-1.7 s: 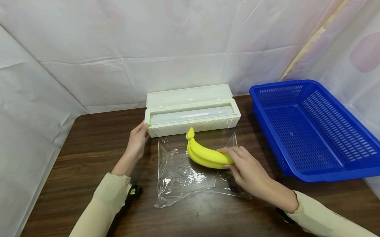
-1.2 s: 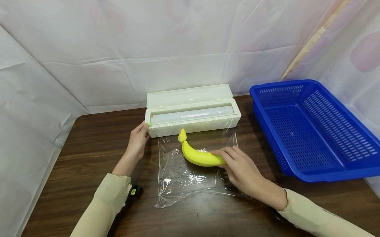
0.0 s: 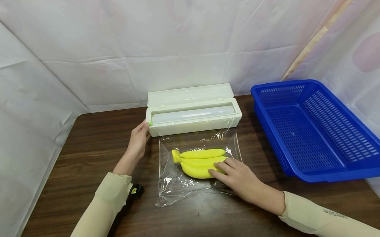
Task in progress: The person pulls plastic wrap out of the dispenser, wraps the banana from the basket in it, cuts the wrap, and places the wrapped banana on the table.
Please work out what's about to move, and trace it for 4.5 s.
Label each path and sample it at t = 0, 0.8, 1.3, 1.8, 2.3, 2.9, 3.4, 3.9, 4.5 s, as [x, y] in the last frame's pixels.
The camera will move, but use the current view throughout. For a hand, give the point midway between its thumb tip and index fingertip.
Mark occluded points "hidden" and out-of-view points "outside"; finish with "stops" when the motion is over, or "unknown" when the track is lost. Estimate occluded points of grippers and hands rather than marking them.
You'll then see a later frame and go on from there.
clear plastic wrap sheet: [198, 167] [198, 167] [198, 167] [198, 167] [198, 167] [201, 166] [201, 164] [201, 160] [202, 156]
left hand: [145, 120] [144, 120] [140, 123] [158, 160] [169, 196] [167, 205] [162, 203] [167, 188] [167, 169]
right hand: [216, 174] [219, 176] [233, 184] [238, 190] [240, 195] [246, 193] [246, 185] [244, 174] [233, 162]

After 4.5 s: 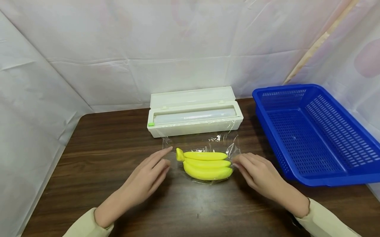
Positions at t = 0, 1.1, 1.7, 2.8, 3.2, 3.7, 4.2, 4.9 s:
yellow banana bunch: [205, 165] [205, 165] [203, 165] [203, 165] [202, 166] [202, 166] [201, 163] [199, 152]
clear plastic wrap sheet: [202, 157] [203, 155] [203, 155] [202, 155] [201, 155] [201, 155] [201, 152] [199, 145]
left hand: [168, 170] [181, 150] [185, 150] [175, 157] [175, 158] [176, 158] [175, 152] [171, 139]
right hand: [234, 164] [221, 157] [217, 158] [217, 158] [219, 172] [221, 170] [221, 164] [219, 146]

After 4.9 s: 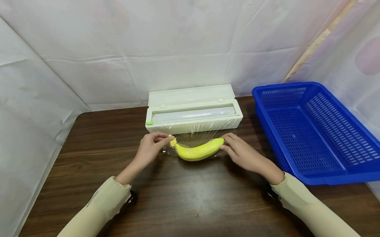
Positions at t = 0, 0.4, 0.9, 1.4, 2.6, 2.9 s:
yellow banana bunch: [198, 151] [196, 146] [196, 142] [195, 139] stops
left hand: [170, 138] [169, 135] [169, 134] [168, 137] [150, 132] [143, 127]
right hand: [218, 145] [221, 141] [218, 136] [216, 132] [205, 110] [185, 103]

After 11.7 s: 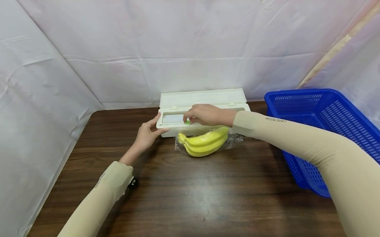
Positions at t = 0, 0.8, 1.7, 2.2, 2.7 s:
green slide cutter: [188, 122] [195, 121] [202, 121] [204, 121] [213, 120]
right hand: [186, 124] [194, 123] [201, 123] [204, 123] [213, 122]

